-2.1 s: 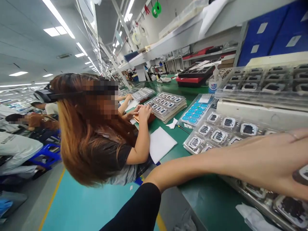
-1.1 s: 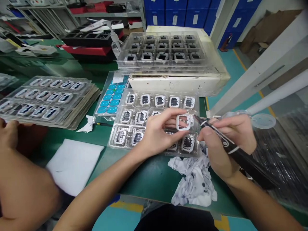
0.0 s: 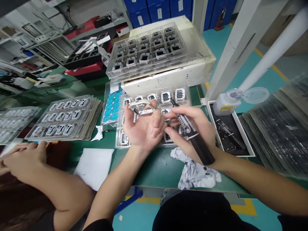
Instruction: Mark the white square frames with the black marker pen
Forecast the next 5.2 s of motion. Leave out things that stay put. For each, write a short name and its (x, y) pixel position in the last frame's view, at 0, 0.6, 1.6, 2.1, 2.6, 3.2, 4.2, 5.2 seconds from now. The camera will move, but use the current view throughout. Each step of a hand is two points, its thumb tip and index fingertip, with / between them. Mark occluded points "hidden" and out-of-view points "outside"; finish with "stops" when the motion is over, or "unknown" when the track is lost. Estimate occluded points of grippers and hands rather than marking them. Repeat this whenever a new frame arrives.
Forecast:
black marker pen: (193, 135) (203, 126) (208, 127) (208, 126) (216, 125) (218, 122) (212, 135) (210, 132)
white square frame: (143, 109) (144, 104) (113, 97) (100, 98) (122, 96) hidden (170, 113) (172, 115)
left hand: (124, 101)/(158, 104) (127, 101)/(155, 99) (92, 96)/(125, 92) (63, 98)/(111, 90) (95, 100)/(140, 88) (181, 129)/(187, 120) (181, 127)/(171, 104) (178, 122)/(175, 107)
right hand: (167, 130)/(172, 110) (178, 118)/(183, 101) (183, 114)/(188, 98) (181, 115)/(184, 99) (186, 112)/(194, 93) (188, 108)/(198, 90) (183, 119)/(187, 106) (181, 119)/(188, 116)

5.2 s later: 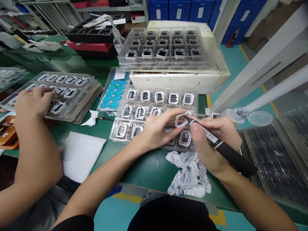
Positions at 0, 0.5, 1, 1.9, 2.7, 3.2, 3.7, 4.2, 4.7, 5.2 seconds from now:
black marker pen: (220, 146) (217, 148) (217, 146) (217, 146) (224, 146) (223, 150) (222, 146) (225, 158) (220, 155) (221, 150)
left hand: (185, 128)/(187, 113) (184, 128)/(185, 114) (184, 128)/(185, 115) (185, 129)/(186, 115) (187, 132)/(185, 113) (188, 132)/(186, 112) (188, 132)/(185, 111) (187, 129)/(188, 108) (185, 129)/(186, 104) (188, 127)/(180, 110)
right hand: (192, 126)/(199, 125) (190, 126)/(197, 126) (192, 125)/(197, 128) (191, 125)/(196, 126) (197, 125)/(201, 129) (194, 126)/(200, 129) (193, 127)/(198, 126) (194, 133)/(202, 130) (193, 127)/(196, 127) (192, 127)/(198, 125)

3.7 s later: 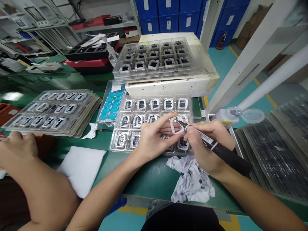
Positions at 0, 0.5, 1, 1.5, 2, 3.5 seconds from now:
black marker pen: (216, 147) (219, 158) (214, 156) (214, 151) (221, 146) (217, 146)
left hand: (184, 136)/(179, 115) (183, 133)/(181, 112) (181, 133)/(178, 109) (183, 131)/(175, 114) (185, 135)/(179, 116) (185, 134)/(182, 119)
right hand: (186, 130)/(192, 129) (189, 136)/(194, 133) (186, 131)/(188, 131) (186, 131)/(190, 128) (189, 129)/(192, 126) (189, 127)/(190, 123)

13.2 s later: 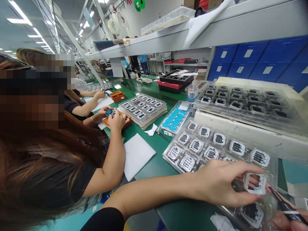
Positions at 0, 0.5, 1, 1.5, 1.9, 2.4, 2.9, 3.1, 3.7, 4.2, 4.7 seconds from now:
white square frame: (255, 184) (250, 175) (253, 184) (253, 188) stops
left hand: (269, 204)/(262, 169) (265, 198)/(255, 168) (259, 197)/(262, 178) (255, 196)/(262, 180) (256, 196)/(262, 181) (253, 195)/(263, 181) (252, 194)/(263, 182) (252, 194)/(264, 182) (252, 195)/(260, 182) (251, 196)/(259, 181) (255, 198)/(261, 182)

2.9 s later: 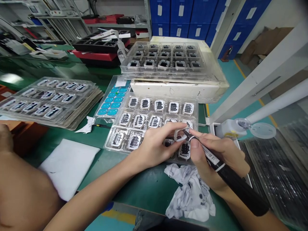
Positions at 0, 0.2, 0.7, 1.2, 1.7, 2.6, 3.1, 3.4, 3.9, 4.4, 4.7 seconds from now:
left hand: (182, 140)/(186, 127) (182, 140)/(186, 126) (182, 140)/(184, 128) (182, 141)/(184, 128) (184, 142)/(185, 128) (187, 146)/(186, 127) (183, 144)/(187, 126) stops
right hand: (190, 141)/(198, 145) (190, 141)/(197, 144) (189, 140)/(194, 143) (191, 139)/(194, 142) (191, 139)/(194, 141) (192, 142)/(197, 145) (193, 137)/(196, 140) (193, 137)/(193, 139) (192, 137)/(192, 140) (193, 138)/(194, 140) (193, 138)/(196, 142)

